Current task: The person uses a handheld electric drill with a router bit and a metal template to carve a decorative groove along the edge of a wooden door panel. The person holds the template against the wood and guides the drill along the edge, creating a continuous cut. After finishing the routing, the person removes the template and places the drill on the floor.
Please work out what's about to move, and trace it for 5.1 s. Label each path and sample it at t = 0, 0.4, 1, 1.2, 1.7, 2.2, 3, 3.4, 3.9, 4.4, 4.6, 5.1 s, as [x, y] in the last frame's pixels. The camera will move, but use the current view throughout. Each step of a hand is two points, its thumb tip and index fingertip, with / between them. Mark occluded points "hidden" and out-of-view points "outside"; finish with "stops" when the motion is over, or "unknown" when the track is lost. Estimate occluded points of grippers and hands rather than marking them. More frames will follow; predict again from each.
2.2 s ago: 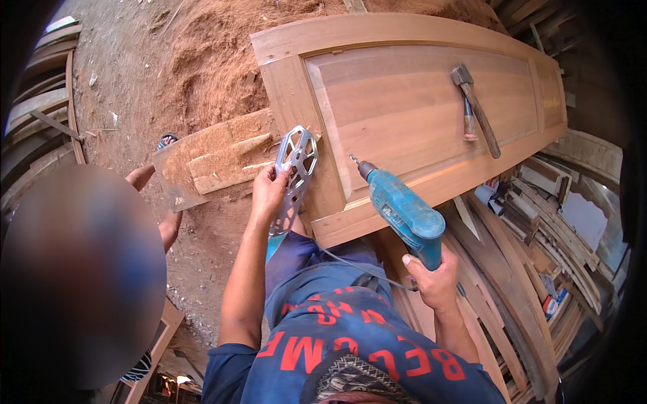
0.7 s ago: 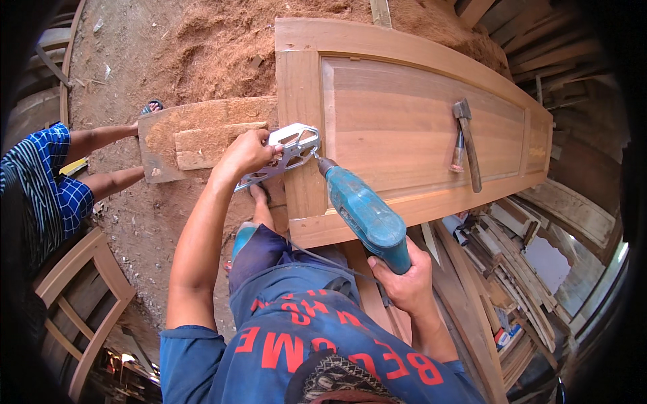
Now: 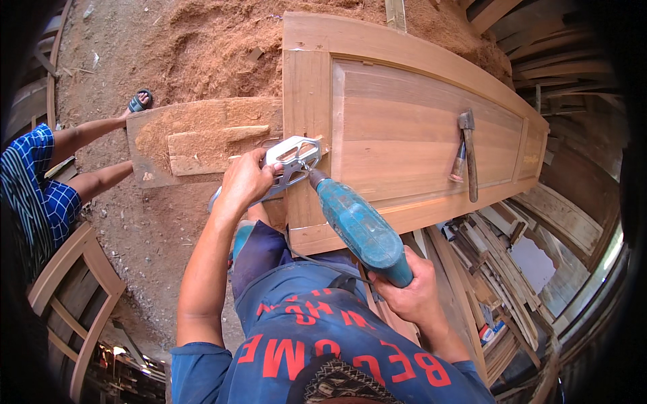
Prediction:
teal electric drill: [361, 225] [359, 223] [360, 225] [360, 227] [354, 231] [357, 227] [364, 248] [364, 252] [372, 242] [364, 245] [356, 247] [349, 247]
left hand: [277, 164]/[268, 158] [279, 164]/[268, 159] [279, 166]/[269, 161] [279, 166]/[270, 160] [280, 166]/[270, 160] [279, 167]/[271, 159] [278, 170]/[267, 173] [279, 172]/[266, 175] [280, 170]/[267, 172] stops
right hand: [370, 277]/[378, 251] [371, 277]/[379, 249] [373, 280]/[379, 248] [372, 282]/[378, 248] [368, 288]/[374, 251] [369, 283]/[377, 248] [389, 301]/[393, 264] [391, 300]/[394, 262] [387, 290]/[393, 258] [377, 291]/[389, 259] [372, 294]/[384, 259] [367, 294]/[378, 254]

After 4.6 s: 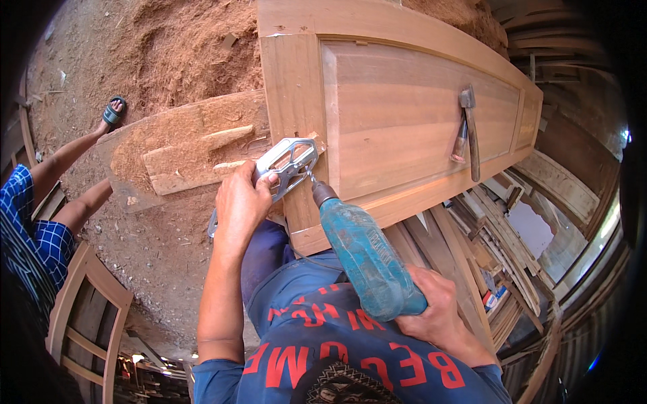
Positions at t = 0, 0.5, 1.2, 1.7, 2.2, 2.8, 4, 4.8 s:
teal electric drill: [366, 258] [358, 257] [353, 263] [345, 265] [340, 275] [336, 274] [337, 273] [331, 276]
silver perforated metal template: [277, 175] [278, 177] [283, 180] [288, 185] stops
left hand: [270, 175]/[257, 175] [271, 178]/[260, 174] [278, 180]/[269, 189] [285, 185]/[279, 197] [287, 193]/[283, 195] [288, 191]/[280, 201] [286, 194]/[283, 195] [290, 193]/[283, 203]
right hand: [385, 303]/[396, 270] [380, 302]/[390, 265] [377, 309]/[387, 273] [371, 311]/[380, 274] [362, 323]/[377, 287] [360, 315]/[373, 290] [365, 318]/[377, 290] [355, 322]/[369, 297]

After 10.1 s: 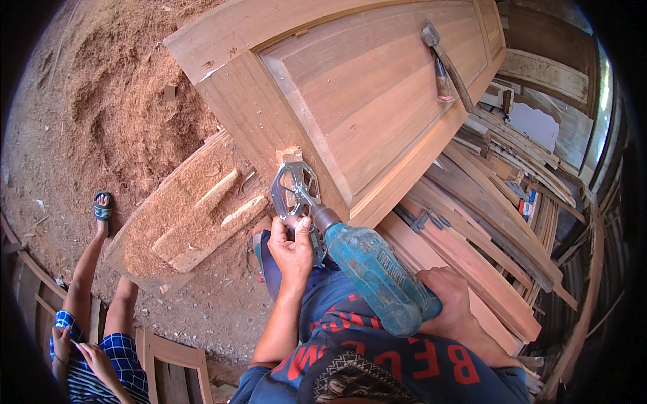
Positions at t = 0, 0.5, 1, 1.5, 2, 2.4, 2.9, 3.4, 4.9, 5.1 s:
teal electric drill: [376, 278] [374, 279] [377, 274] [380, 265] [387, 250] [390, 242] [390, 239] [399, 239] [392, 236] [391, 235]
silver perforated metal template: [297, 207] [297, 208] [297, 206] [296, 204] [295, 203] [294, 201] [293, 200] [293, 200] [282, 206] [282, 206]
left hand: [306, 215]/[299, 223] [305, 215]/[299, 222] [303, 219]/[297, 214] [302, 215]/[295, 224] [301, 214]/[295, 222] [297, 216]/[293, 215] [295, 216]/[291, 217] [295, 213]/[290, 219] [280, 215]/[277, 214] [280, 216]/[277, 215]
right hand: [410, 314]/[415, 286] [405, 315]/[412, 287] [410, 317]/[414, 284] [417, 306]/[420, 276] [427, 282]/[429, 263] [429, 273]/[432, 256] [431, 270]/[432, 251] [433, 279]/[434, 255] [425, 272]/[423, 254] [425, 272]/[422, 254]

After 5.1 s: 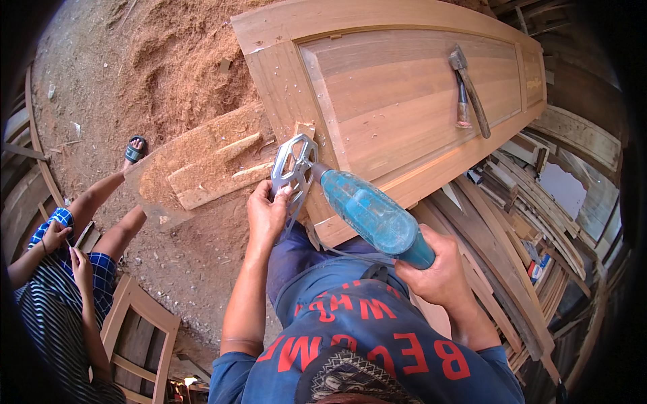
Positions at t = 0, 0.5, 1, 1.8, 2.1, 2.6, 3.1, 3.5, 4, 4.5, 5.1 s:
teal electric drill: [372, 214] [371, 231] [379, 222] [418, 228] [417, 228] [419, 238] [388, 241] [380, 240] [374, 244] [367, 250] [367, 249]
silver perforated metal template: [290, 181] [291, 186] [273, 176] [267, 147] [289, 142] [293, 226] [269, 222] stops
left hand: [286, 188]/[284, 188] [290, 188]/[287, 186] [267, 175]/[261, 173] [257, 148]/[253, 140] [298, 137]/[286, 131] [292, 221]/[283, 216] [274, 215]/[264, 218] stops
right hand: [398, 260]/[399, 242] [393, 276]/[399, 246] [398, 267]/[400, 247] [416, 281]/[425, 261] [415, 274]/[420, 260] [421, 278]/[423, 269] [418, 267]/[411, 255] [412, 266]/[406, 254] [409, 270]/[400, 256] [404, 275]/[394, 261] [402, 277]/[397, 264]

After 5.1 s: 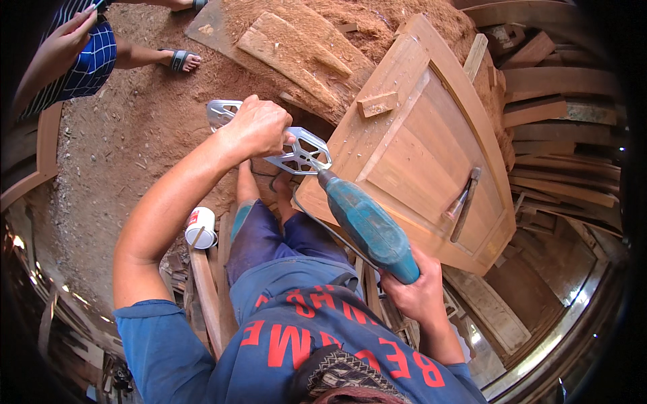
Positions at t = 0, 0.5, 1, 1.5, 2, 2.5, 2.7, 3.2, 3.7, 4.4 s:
teal electric drill: [369, 222] [373, 223] [368, 221] [379, 228] [431, 216] [453, 231] [453, 238] [426, 252] [429, 233] [423, 220]
silver perforated metal template: [272, 139] [272, 139] [273, 139] [272, 142] [278, 127] [333, 122] [340, 108] [320, 122] [347, 139] [350, 105]
left hand: [288, 139]/[275, 133] [287, 140]/[275, 134] [288, 141]/[275, 135] [286, 140]/[273, 135] [263, 132]/[267, 140] [308, 138]/[319, 137] [321, 103]/[330, 107] [341, 115]/[328, 108] [358, 145]/[365, 124] [339, 76]/[339, 78]
right hand: [383, 273]/[387, 255] [384, 275]/[389, 255] [382, 271]/[387, 254] [391, 279]/[395, 260] [417, 263]/[420, 261] [426, 271]/[426, 267] [423, 277]/[425, 274] [400, 292]/[405, 286] [410, 271]/[411, 266] [407, 255]/[407, 251]

